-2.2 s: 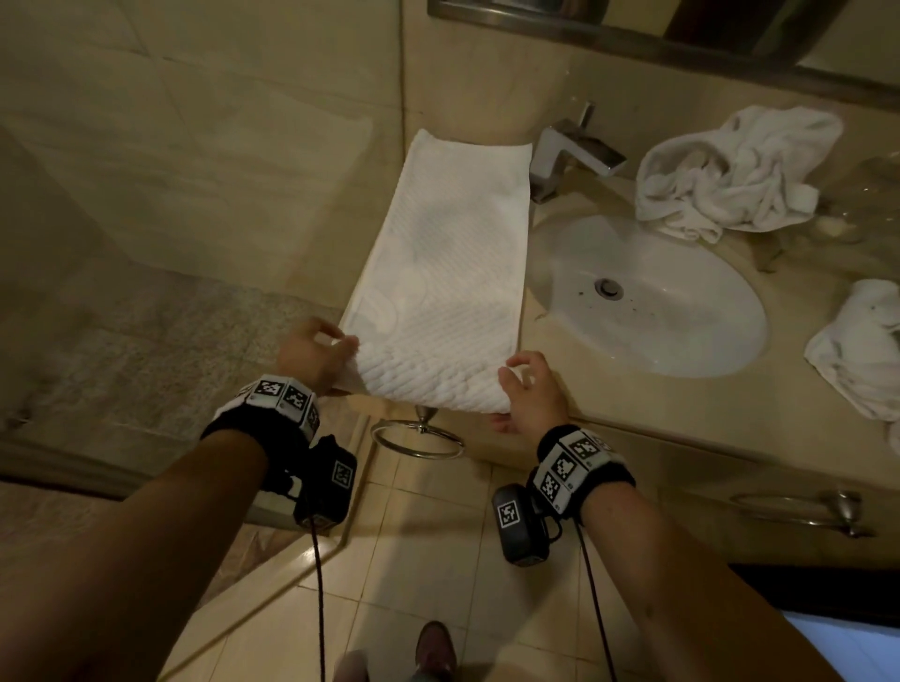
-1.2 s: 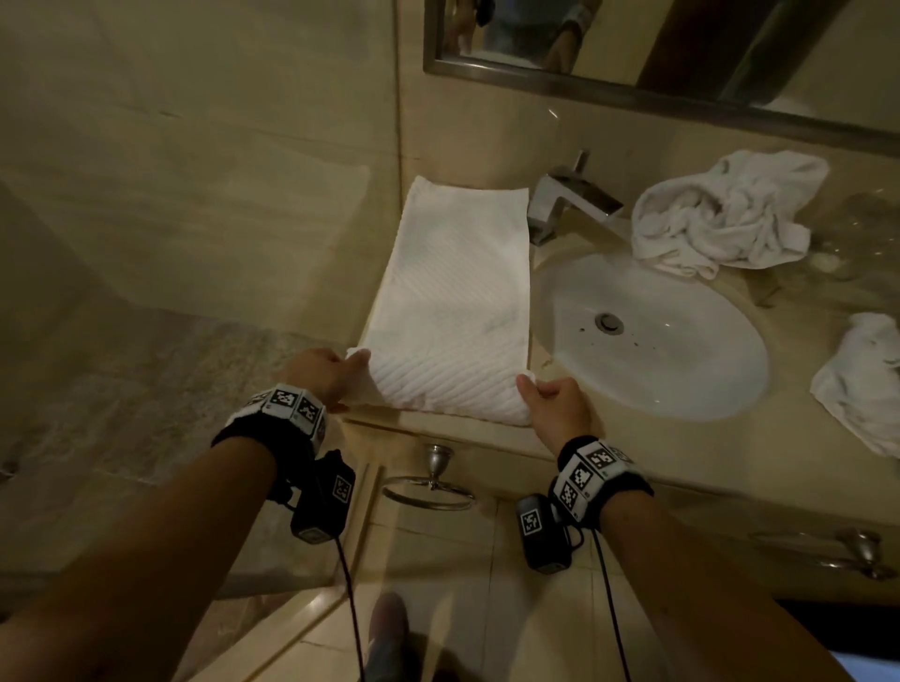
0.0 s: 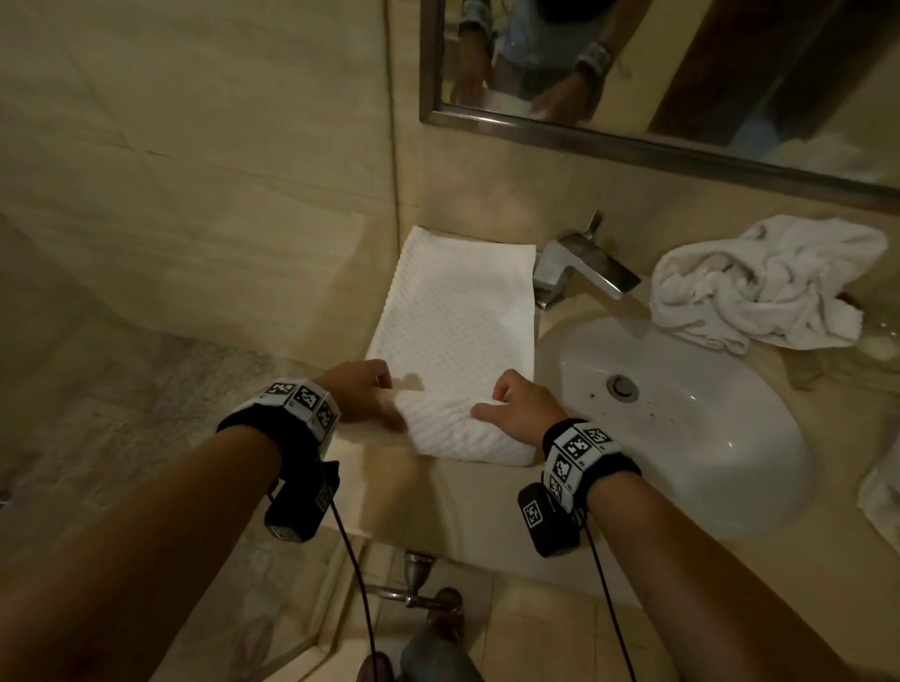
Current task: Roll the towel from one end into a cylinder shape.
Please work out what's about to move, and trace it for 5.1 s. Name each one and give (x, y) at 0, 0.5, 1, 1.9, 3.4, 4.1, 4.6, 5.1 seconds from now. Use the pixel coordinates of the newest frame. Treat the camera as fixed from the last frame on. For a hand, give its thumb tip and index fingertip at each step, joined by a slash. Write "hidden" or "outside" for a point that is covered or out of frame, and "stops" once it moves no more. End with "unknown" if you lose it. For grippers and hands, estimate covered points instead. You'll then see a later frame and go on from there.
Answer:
white textured towel: (456, 349) (457, 333) (459, 339) (462, 334) (466, 326) (470, 296) (460, 279) (470, 271)
left hand: (404, 426)/(388, 391) (418, 368)/(398, 362) (393, 420)/(405, 366) (430, 351)/(405, 333) (420, 315)/(395, 300) (426, 257)/(408, 279) (417, 234)/(398, 261) (435, 221)/(426, 242)
right hand: (467, 409)/(494, 403) (468, 429)/(471, 380) (460, 397)/(470, 383) (489, 357)/(505, 351) (514, 320)/(535, 327) (524, 285)/(530, 309) (505, 271)/(513, 288) (520, 271)/(522, 281)

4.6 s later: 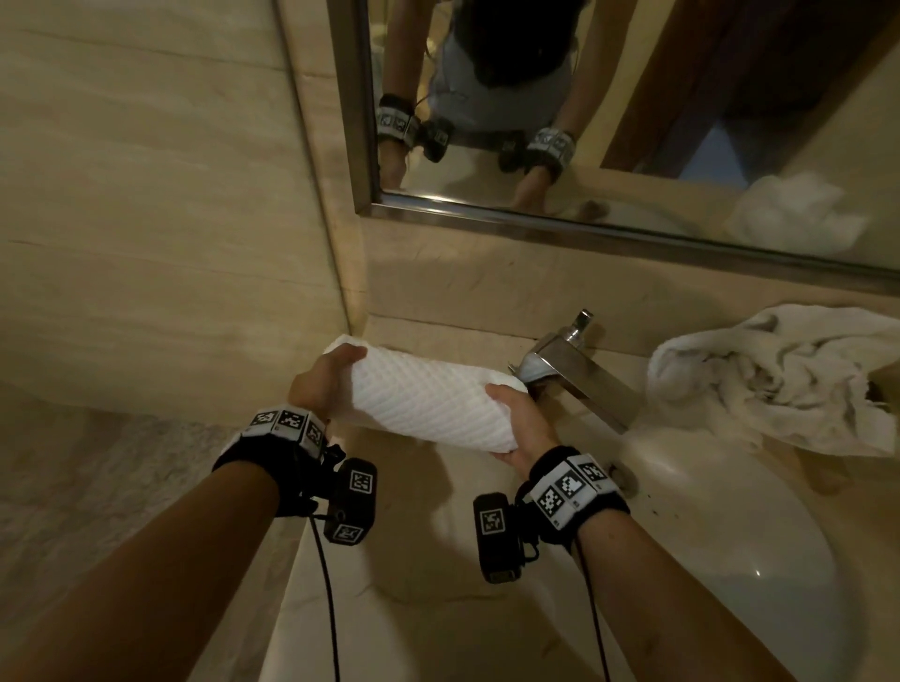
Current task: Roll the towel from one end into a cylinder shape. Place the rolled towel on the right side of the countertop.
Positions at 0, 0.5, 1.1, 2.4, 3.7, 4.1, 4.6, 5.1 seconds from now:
white textured towel: (425, 398) (434, 395) (589, 504) (839, 538) outside outside outside outside
left hand: (365, 352)/(346, 375) (386, 341)/(378, 356) (582, 466)/(572, 482) outside/(891, 484) outside outside outside/(865, 516) outside
right hand: (479, 388)/(489, 395) (498, 391)/(499, 393) (720, 533)/(684, 516) outside outside outside outside outside

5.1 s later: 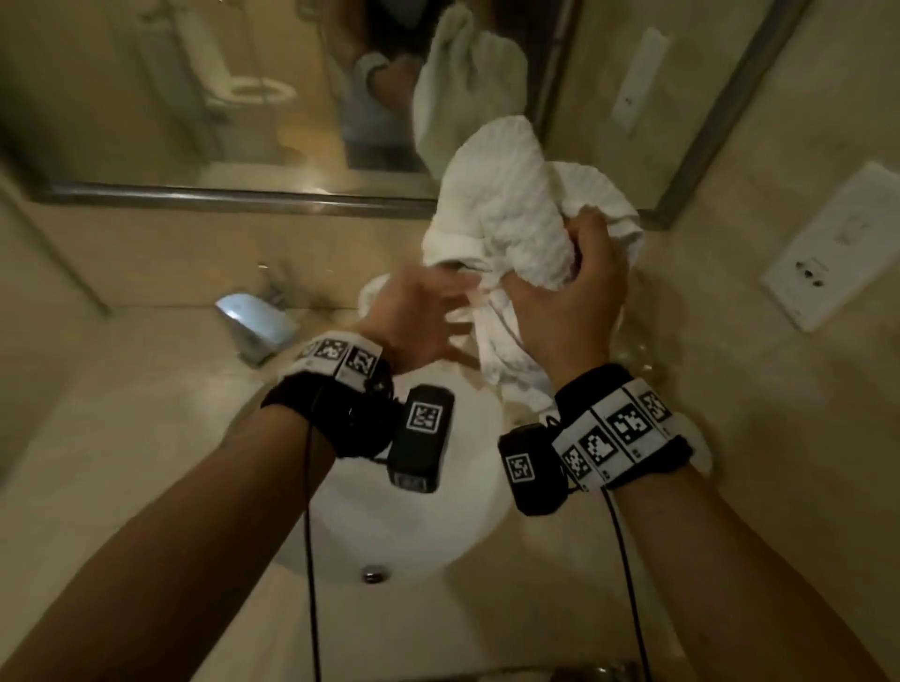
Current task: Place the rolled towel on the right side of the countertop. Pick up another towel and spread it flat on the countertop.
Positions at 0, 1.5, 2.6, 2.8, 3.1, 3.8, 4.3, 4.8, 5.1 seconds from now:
white textured towel: (513, 239) hidden hidden hidden outside (9, 583) (26, 567) (9, 505) outside

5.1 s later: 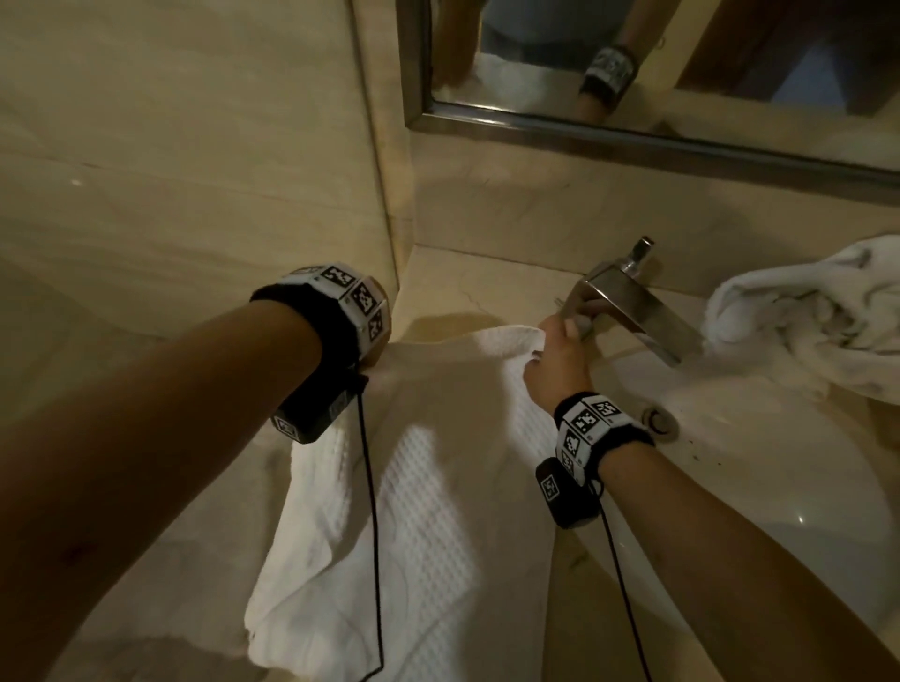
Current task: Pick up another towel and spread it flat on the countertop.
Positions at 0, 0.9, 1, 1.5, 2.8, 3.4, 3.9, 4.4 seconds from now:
white textured towel: (429, 506) (431, 518) (430, 506) (432, 492) (445, 403) (438, 427) (447, 411) (437, 421)
left hand: (347, 361)/(336, 342) (382, 367)/(386, 349) (387, 367)/(395, 354) (383, 313)/(382, 314) (405, 251)/(400, 253) (424, 291)/(430, 260) (456, 281)/(436, 250) (452, 283)/(441, 241)
right hand: (539, 360)/(540, 332) (547, 350)/(540, 334) (555, 347)/(548, 340) (552, 335)/(546, 322) (485, 313)/(527, 289) (485, 322)/(519, 278) (494, 304)/(517, 267) (491, 295)/(516, 262)

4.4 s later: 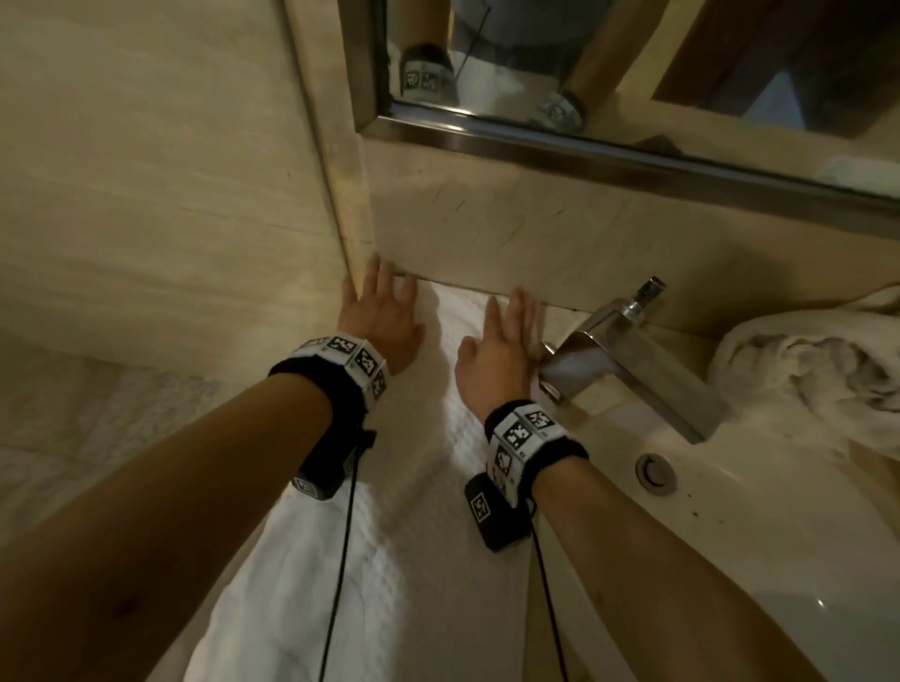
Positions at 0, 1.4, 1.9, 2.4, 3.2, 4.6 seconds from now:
white textured towel: (401, 492) (377, 653) (394, 641) (377, 676) (390, 653) outside
left hand: (421, 319)/(407, 268) (248, 658)/(235, 644) (266, 605)/(252, 603) (228, 649)/(213, 636) (280, 666)/(246, 661) outside
right hand: (468, 336)/(497, 296) (489, 623)/(523, 583) (525, 627)/(555, 596) (509, 663)/(551, 608) (533, 660)/(558, 619) outside/(568, 670)

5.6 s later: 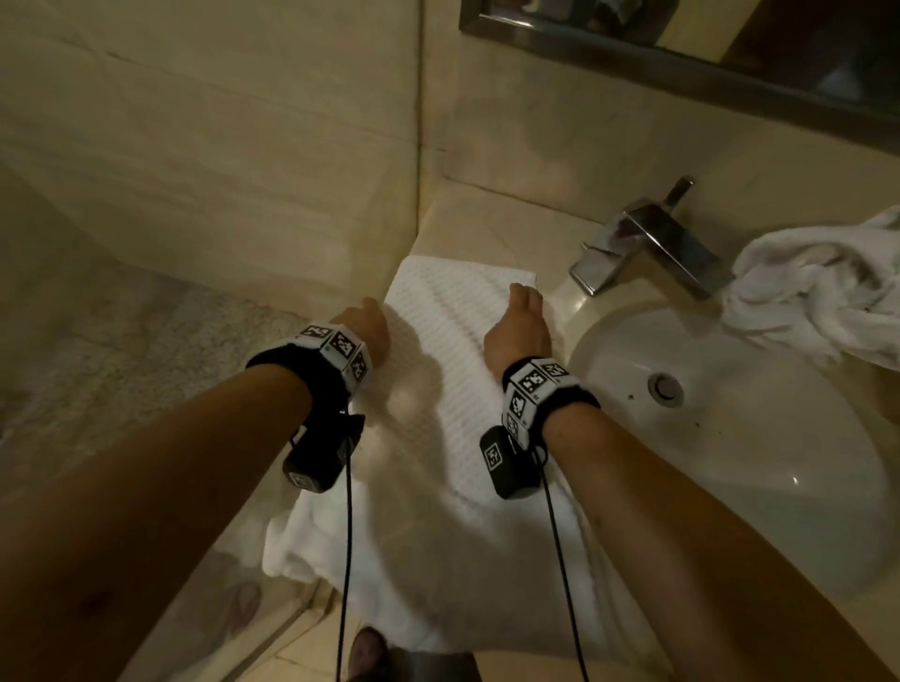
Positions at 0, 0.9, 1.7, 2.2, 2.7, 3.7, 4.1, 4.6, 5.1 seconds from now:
white textured towel: (436, 457) (456, 410) (462, 356) (463, 339) (464, 334) (461, 332) (450, 335) (450, 350) (446, 345)
left hand: (377, 322)/(361, 304) (451, 287)/(453, 259) (430, 175)/(426, 179) (442, 178)/(437, 181) (445, 175)/(440, 177) (443, 184)/(440, 172) (452, 192)/(443, 172) (463, 184)/(443, 185) (445, 211)/(434, 195)
right hand: (504, 327)/(514, 284) (556, 277)/(565, 253) (572, 250)/(569, 224) (540, 201)/(559, 195) (520, 231)/(534, 220) (479, 231)/(459, 197) (446, 220)/(458, 186) (449, 218)/(454, 195) (442, 221)/(458, 187)

